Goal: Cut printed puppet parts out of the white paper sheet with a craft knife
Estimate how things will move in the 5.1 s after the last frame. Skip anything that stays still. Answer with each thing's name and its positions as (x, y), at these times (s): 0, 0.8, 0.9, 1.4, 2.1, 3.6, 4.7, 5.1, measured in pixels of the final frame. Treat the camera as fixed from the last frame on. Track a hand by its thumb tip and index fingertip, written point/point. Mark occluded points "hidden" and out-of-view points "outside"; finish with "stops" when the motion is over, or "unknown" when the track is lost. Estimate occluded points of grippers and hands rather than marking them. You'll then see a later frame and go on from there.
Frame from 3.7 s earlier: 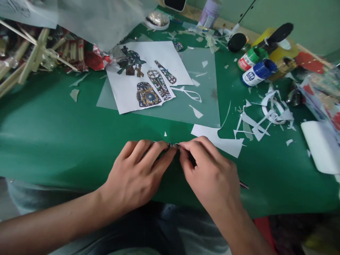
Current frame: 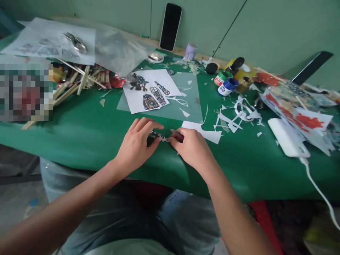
craft knife: (179, 137) (183, 137) (182, 137) (190, 148) outside (213, 219) (181, 132) (191, 134)
oblong patterned puppet cutout: (158, 137) (163, 136) (163, 136) (165, 135) (177, 185) (176, 197) (161, 127) (161, 126)
left hand: (158, 136)/(161, 130) (165, 139)/(166, 129) (164, 139)/(166, 130) (160, 138)/(151, 125) (192, 230)/(177, 224) (198, 248)/(175, 234) (158, 143)/(166, 132) (159, 141)/(168, 135)
right hand: (171, 139)/(176, 145) (175, 138)/(180, 142) (173, 139)/(177, 143) (176, 145)/(180, 155) (186, 227)/(180, 229) (194, 208)/(200, 220) (174, 133)/(182, 137) (183, 131)/(181, 134)

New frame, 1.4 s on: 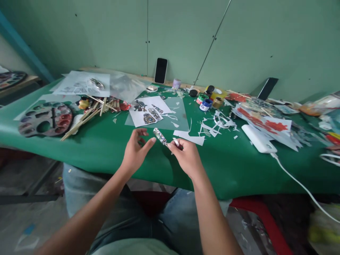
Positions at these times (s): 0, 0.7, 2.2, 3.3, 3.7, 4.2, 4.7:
craft knife: (178, 145) (183, 189) (189, 176) (174, 137) (181, 138) stops
oblong patterned puppet cutout: (161, 137) (165, 153) (164, 156) (159, 134) stops
left hand: (157, 139)/(151, 132) (171, 169)/(167, 176) (173, 173)/(166, 181) (157, 146)/(163, 138) (158, 145)/(164, 141) stops
right hand: (169, 143)/(172, 151) (170, 171)/(169, 181) (177, 170)/(182, 181) (169, 138)/(175, 141) (175, 136)/(174, 139) (170, 140)/(170, 144) (170, 140)/(171, 145)

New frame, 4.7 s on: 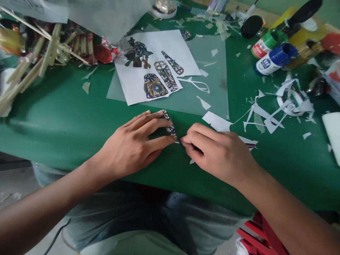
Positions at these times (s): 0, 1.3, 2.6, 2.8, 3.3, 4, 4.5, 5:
craft knife: (217, 144) (216, 145) (222, 151) (217, 145) (202, 144) (182, 138) (220, 197) hidden
oblong patterned puppet cutout: (171, 126) (171, 126) (170, 124) (169, 128) (167, 133) (161, 138) (181, 158) (178, 230)
left hand: (162, 144)/(176, 141) (163, 144)/(177, 141) (162, 141)/(174, 131) (162, 130)/(170, 113) (163, 130)/(168, 118) (162, 148)/(168, 136) (187, 214)/(172, 178) unknown
right hand: (190, 140)/(189, 147) (190, 140)/(188, 147) (205, 143)/(199, 143) (197, 141)/(203, 144) (183, 144)/(187, 136) (172, 147)/(175, 147) (181, 207)/(187, 196) unknown

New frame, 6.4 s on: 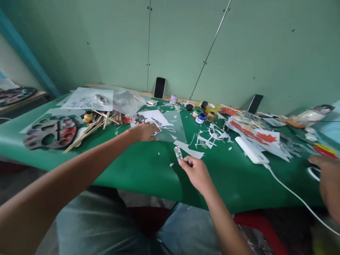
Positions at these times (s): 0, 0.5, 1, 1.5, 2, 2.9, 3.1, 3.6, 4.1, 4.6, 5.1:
craft knife: (189, 163) (197, 149) (179, 134) hidden hidden hidden hidden hidden hidden hidden hidden
oblong patterned puppet cutout: (178, 154) (190, 143) (171, 132) (156, 133) (156, 133) hidden hidden hidden hidden hidden hidden
white sheet printed with puppet parts: (152, 120) (152, 120) (155, 102) (151, 96) (153, 96) (153, 130) (153, 132) (152, 127) (155, 133) stops
translucent plastic sheet: (165, 126) (163, 125) (161, 99) (158, 90) (158, 90) (165, 134) (166, 135) (164, 132) stops
bunch of patterned puppet cutouts: hidden hidden (159, 116) (157, 116) (156, 128) hidden hidden hidden hidden hidden hidden
left hand: (157, 139)/(160, 133) (150, 139)/(162, 133) (143, 107)/(147, 102) (140, 102)/(143, 98) (141, 104)/(145, 99) (151, 146)/(152, 142) (153, 149)/(152, 135) (151, 143)/(149, 142) (138, 127)/(135, 122) (134, 100)/(130, 100) (134, 107)/(130, 106)
right hand: (180, 159)/(189, 168) (192, 148)/(193, 153) (174, 136)/(175, 141) (158, 114)/(159, 111) (163, 124)/(157, 122) (183, 140)/(178, 137) (175, 143)/(172, 141) (168, 143)/(168, 142) (175, 138)/(174, 139) stops

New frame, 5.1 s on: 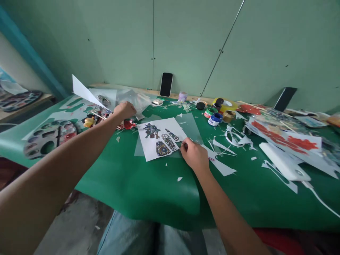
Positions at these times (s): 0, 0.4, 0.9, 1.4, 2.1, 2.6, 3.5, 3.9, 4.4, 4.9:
craft knife: hidden hidden (185, 145) (187, 155) hidden hidden (216, 149) (211, 148) (206, 147) (195, 145)
white sheet printed with puppet parts: (161, 138) (161, 138) (157, 150) (151, 156) (102, 112) (112, 105) (146, 115) (147, 115) (146, 114) (136, 106)
translucent plastic sheet: (171, 135) (171, 135) (171, 135) (171, 135) (171, 135) (168, 129) (176, 128) (177, 125) (173, 126) (174, 129)
left hand: (137, 108)/(133, 106) (159, 143)/(160, 132) (156, 162)/(158, 148) (141, 193)/(153, 160) (93, 130)/(78, 144) (106, 121)/(107, 123) (137, 123)/(136, 122) (136, 123)/(135, 122) (134, 122)/(135, 122) (129, 121)/(127, 120)
right hand: (183, 146)/(183, 147) (184, 146)/(183, 146) (186, 146)/(184, 145) (186, 156)/(183, 154) (169, 154)/(170, 152) (177, 149)/(176, 145) (196, 129)/(197, 131) (195, 126)/(198, 127) (190, 127)/(188, 130) (200, 135)/(205, 134)

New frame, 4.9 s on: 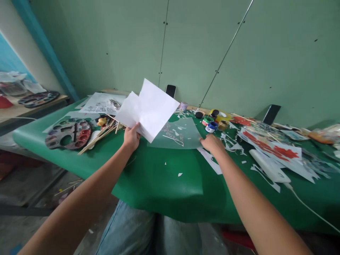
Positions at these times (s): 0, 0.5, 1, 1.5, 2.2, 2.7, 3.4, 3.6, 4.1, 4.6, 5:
craft knife: (195, 146) (185, 143) (209, 160) (237, 179) (225, 158) (185, 157) hidden hidden hidden hidden (208, 184)
white sheet printed with puppet parts: (147, 110) (143, 107) (148, 111) (177, 122) (176, 167) stops
long white paper offcut: (210, 161) (210, 161) (210, 161) (213, 153) (225, 147) (224, 155) stops
left hand: (141, 121)/(138, 121) (138, 121)/(135, 121) (142, 120)/(140, 122) (163, 137)/(166, 131) (171, 191)/(175, 171) (171, 166)/(174, 164) (173, 165)/(176, 160) unknown
right hand: (200, 139)/(204, 138) (183, 144)/(181, 146) (216, 176)/(218, 173) (223, 160)/(221, 162) (224, 157)/(219, 151) (185, 157)/(183, 157) (189, 162)/(187, 165) (190, 164)/(188, 166) (194, 169)/(192, 170) (199, 175)/(196, 176) (208, 184)/(205, 185)

